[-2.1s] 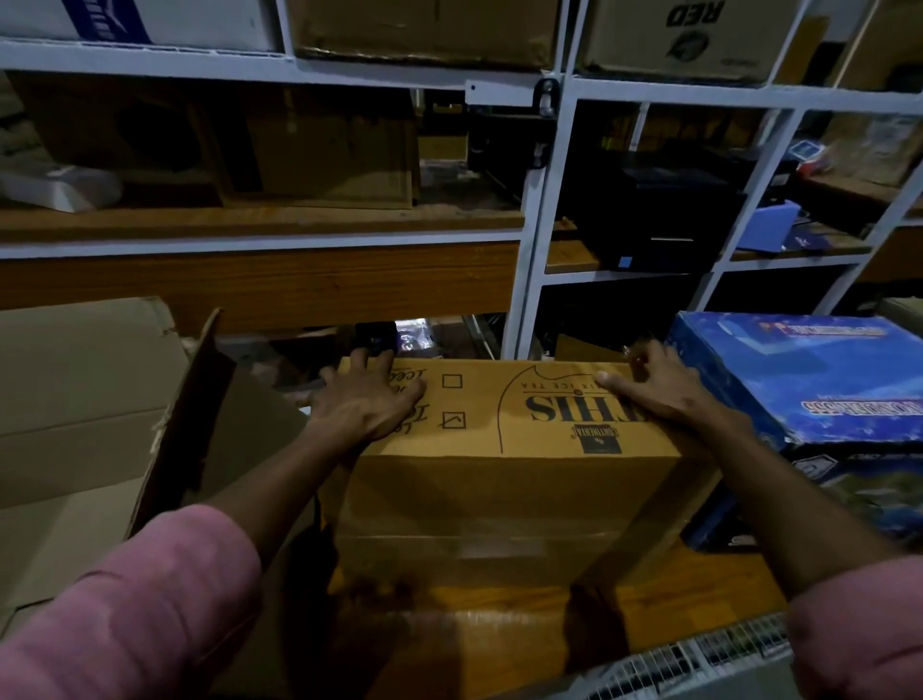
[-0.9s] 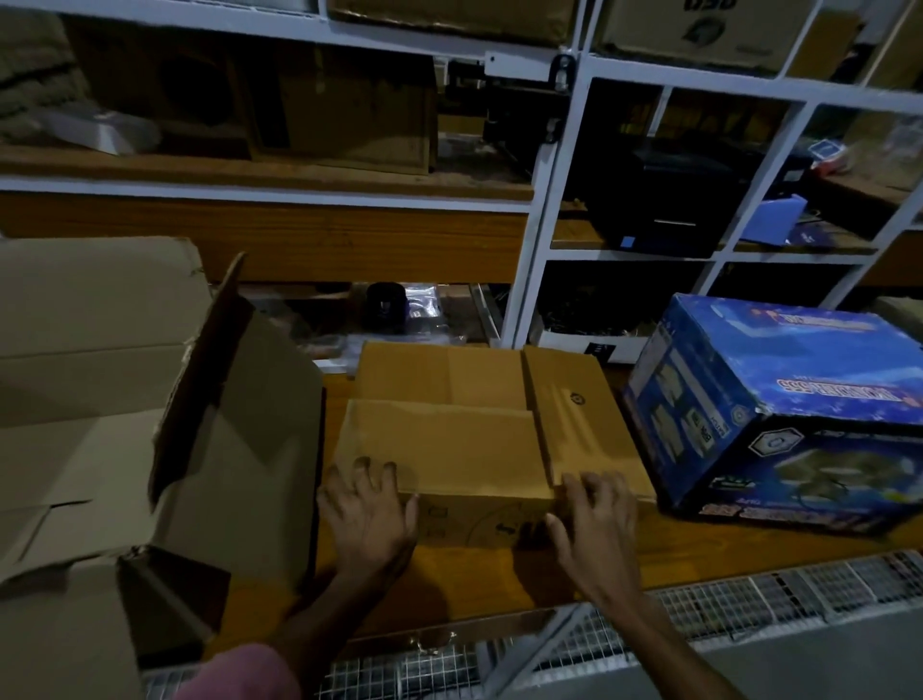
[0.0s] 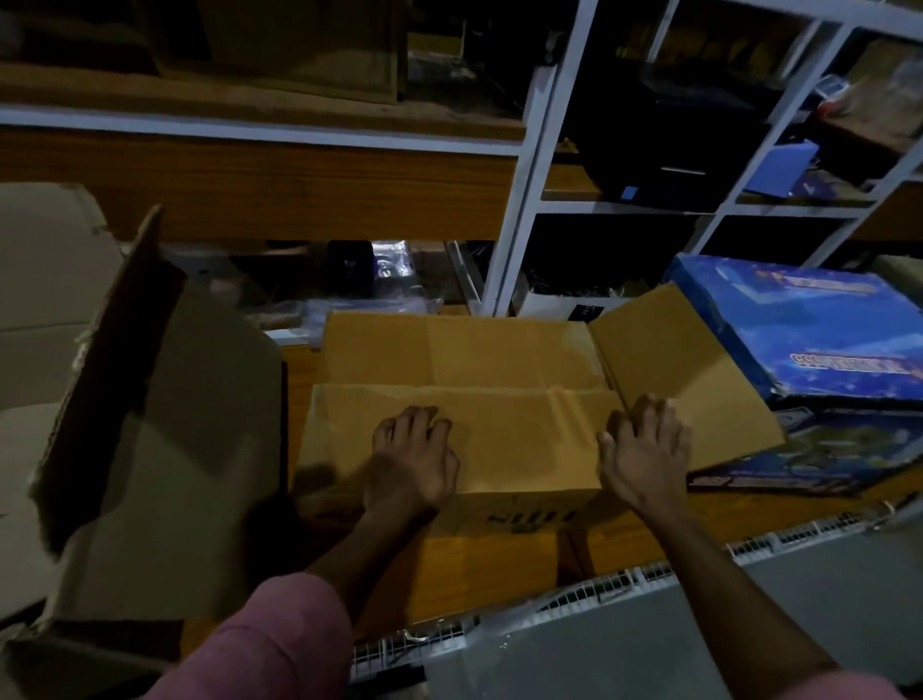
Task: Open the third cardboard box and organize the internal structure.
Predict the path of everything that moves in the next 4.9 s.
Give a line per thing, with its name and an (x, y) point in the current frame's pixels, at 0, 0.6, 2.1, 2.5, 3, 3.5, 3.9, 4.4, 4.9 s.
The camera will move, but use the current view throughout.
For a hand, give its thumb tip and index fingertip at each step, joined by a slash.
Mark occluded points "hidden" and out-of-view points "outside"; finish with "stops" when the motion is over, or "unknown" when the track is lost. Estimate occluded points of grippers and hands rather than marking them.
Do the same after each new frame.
brown iced-tea cardboard box: (469, 416) (474, 413) (480, 445) (474, 454) (469, 439) (453, 417) (453, 419) (459, 437) (478, 457)
left hand: (446, 452)/(438, 436) (456, 402)/(430, 374) (430, 461)/(397, 409) (398, 450)/(367, 417) (401, 440)/(370, 405) (377, 378)/(354, 339) (376, 382)/(363, 347) (412, 490)/(391, 462) (398, 573)/(346, 499)
right hand: (609, 433)/(621, 426) (506, 454)/(524, 427) (516, 511)/(512, 496) (514, 484)/(514, 507) (416, 409)/(432, 348) (418, 346)/(440, 309) (413, 368)/(434, 333) (468, 497)/(469, 479) (582, 564)/(628, 503)

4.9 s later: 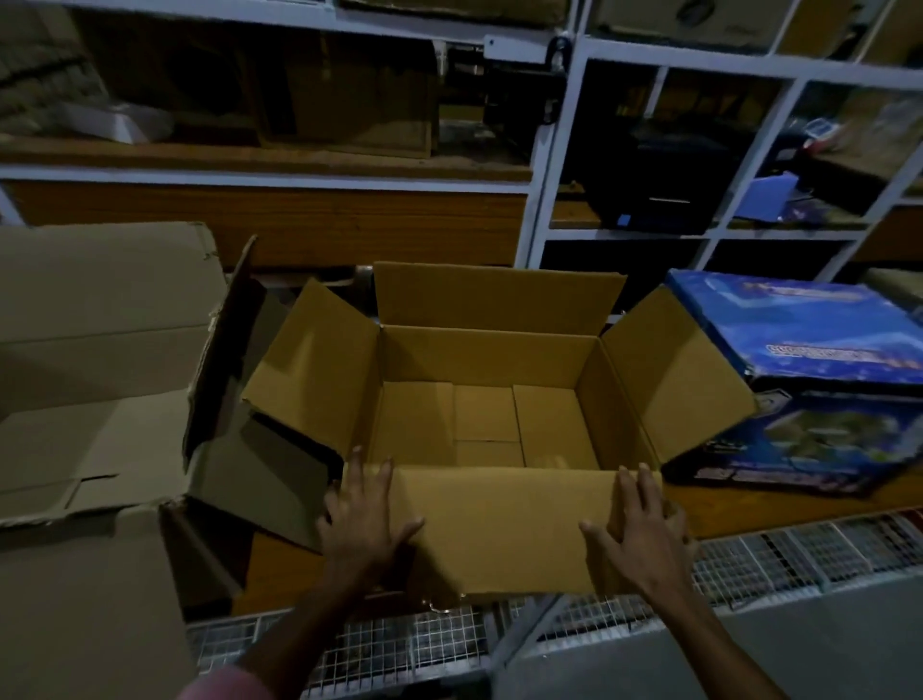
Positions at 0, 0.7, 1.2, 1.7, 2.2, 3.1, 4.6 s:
brown iced-tea cardboard box: (493, 426) (498, 420) (566, 330) (470, 174) outside outside (19, 386)
left hand: (427, 515)/(385, 458) (418, 474)/(385, 458) (434, 386)/(403, 336) (286, 334)/(192, 140) outside outside outside
right hand: (583, 518)/(625, 471) (576, 493)/(607, 473) (675, 417)/(713, 396) (654, 281)/(742, 214) (2, 212)/(103, 123) (38, 419)/(86, 385) (163, 358)/(201, 332)

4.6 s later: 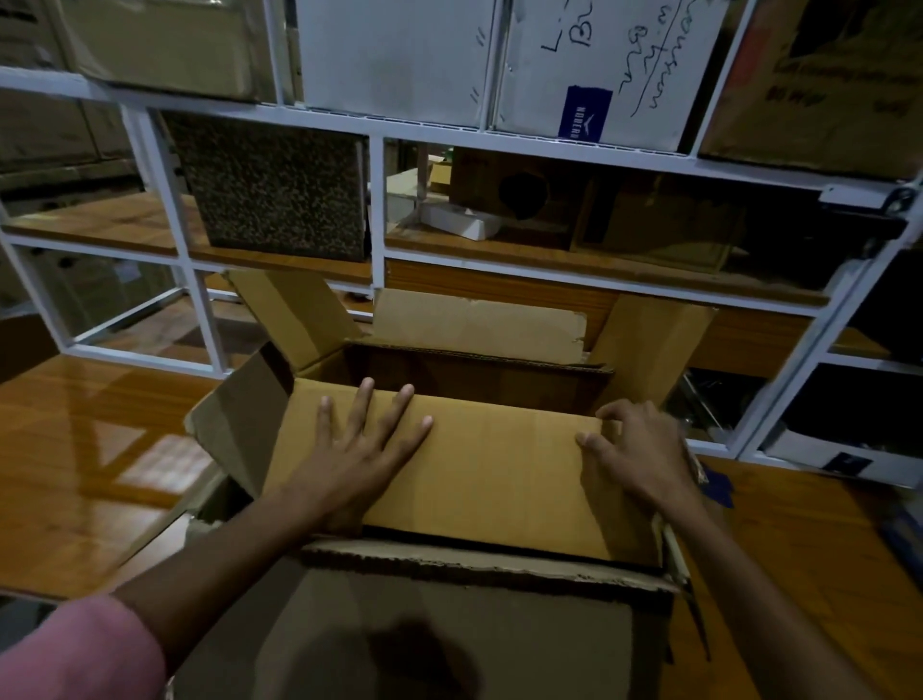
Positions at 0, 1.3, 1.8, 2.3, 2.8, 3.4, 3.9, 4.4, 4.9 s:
brown iced-tea cardboard box: (469, 433) (463, 469) (474, 449) (474, 450) (477, 447) (464, 451) (463, 445) (468, 440) (470, 448)
left hand: (373, 513)/(423, 410) (419, 491)/(423, 481) (473, 374)/(464, 320) (467, 375)/(463, 339) (475, 394)/(475, 368) (450, 441)/(449, 414) (448, 412)/(449, 374) (469, 353)/(466, 308) (473, 354)/(472, 309)
right hand: (581, 433)/(598, 414) (492, 483)/(495, 439) (499, 379)/(510, 337) (502, 384)/(509, 352) (504, 393)/(512, 364) (510, 442)/(521, 418) (491, 387)/(496, 337) (496, 357)/(505, 324) (507, 348)/(509, 312)

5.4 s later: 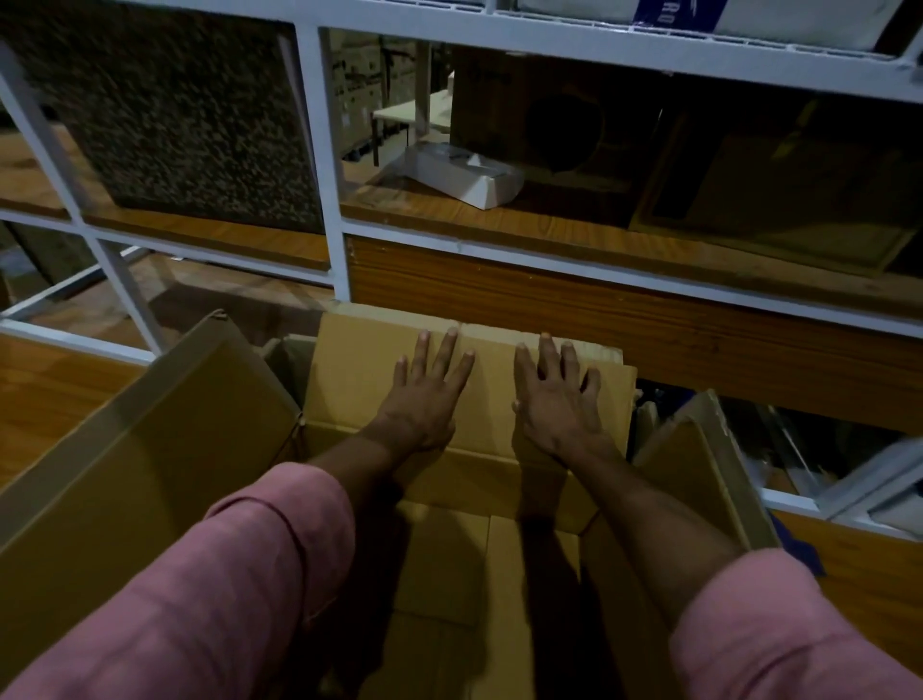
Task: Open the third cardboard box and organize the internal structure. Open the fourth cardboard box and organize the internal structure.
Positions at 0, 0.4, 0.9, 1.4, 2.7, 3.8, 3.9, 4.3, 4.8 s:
brown iced-tea cardboard box: (447, 541) (443, 552) (415, 573) (309, 614) (569, 610) stops
left hand: (450, 420)/(467, 348) (447, 409)/(458, 350) (504, 515)/(519, 416) outside/(862, 628) outside outside outside outside outside
right hand: (516, 401)/(526, 342) (509, 416)/(516, 359) (499, 490)/(514, 400) outside/(877, 658) outside outside outside outside outside

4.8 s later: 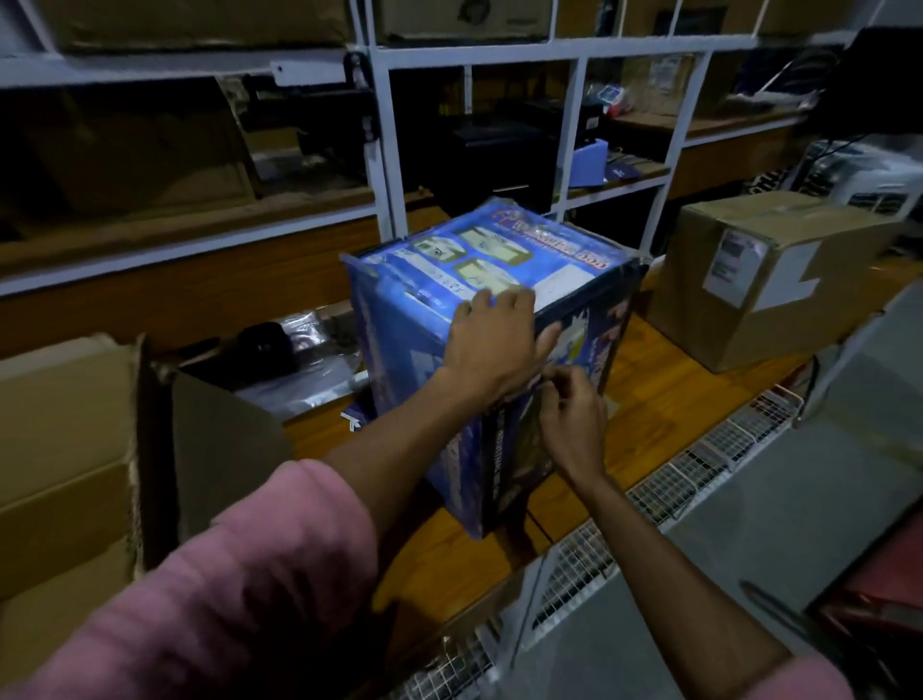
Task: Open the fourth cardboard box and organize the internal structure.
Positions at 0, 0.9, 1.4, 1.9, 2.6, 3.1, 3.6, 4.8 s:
blue printed Wonder 555 box: (483, 354) (427, 344) (457, 367) (486, 399) (482, 393) (470, 396) (488, 390) (492, 396)
left hand: (555, 322)/(525, 286) (387, 405)/(382, 363) (374, 433)/(343, 406) (364, 441)/(353, 455) (345, 273)/(347, 316) (468, 417)/(457, 422) (535, 375)/(517, 339) (386, 420)/(374, 431)
right hand: (547, 382)/(544, 375) (528, 312)/(540, 298) (459, 339)/(466, 337) (461, 374)/(464, 376) (439, 240)/(451, 263) (494, 403)/(479, 378) (487, 409)/(490, 388) (499, 426)/(495, 423)

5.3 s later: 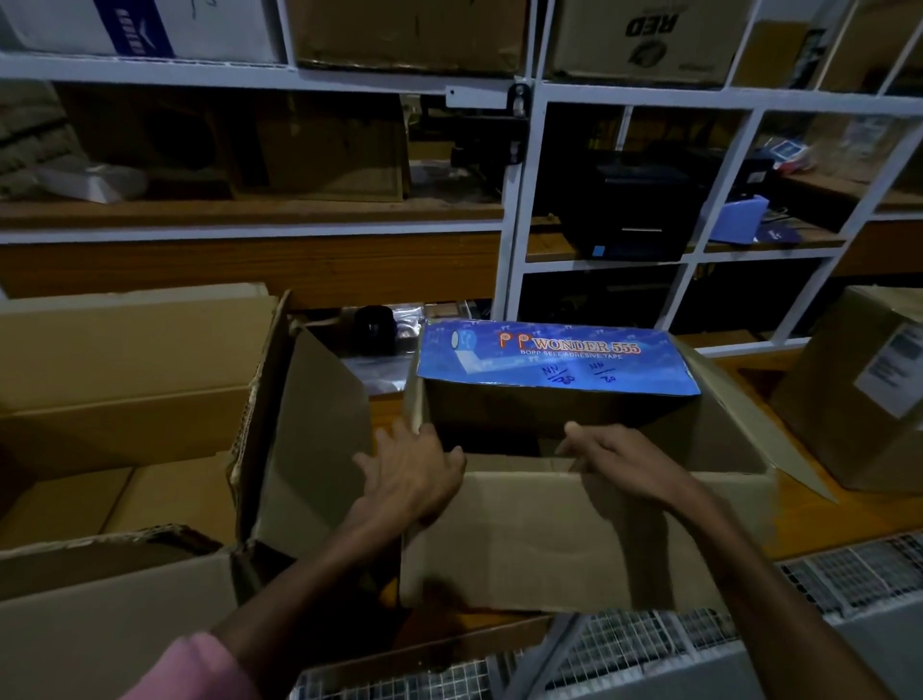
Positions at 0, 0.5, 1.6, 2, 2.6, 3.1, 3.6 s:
blue printed Wonder 555 box: (577, 447) (554, 429) (540, 440) (555, 444) (557, 448) (546, 454) (556, 432)
left hand: (458, 444)/(433, 445) (461, 392)/(450, 347) (477, 399)/(473, 384) (533, 417)/(525, 412) (519, 477)/(509, 452) (449, 513)/(430, 427) (461, 510)/(453, 411)
right hand: (567, 424)/(558, 457) (502, 350)/(519, 294) (594, 368)/(598, 343) (703, 427)/(707, 383) (721, 449)/(716, 442) (671, 504)/(717, 475) (648, 504)/(701, 450)

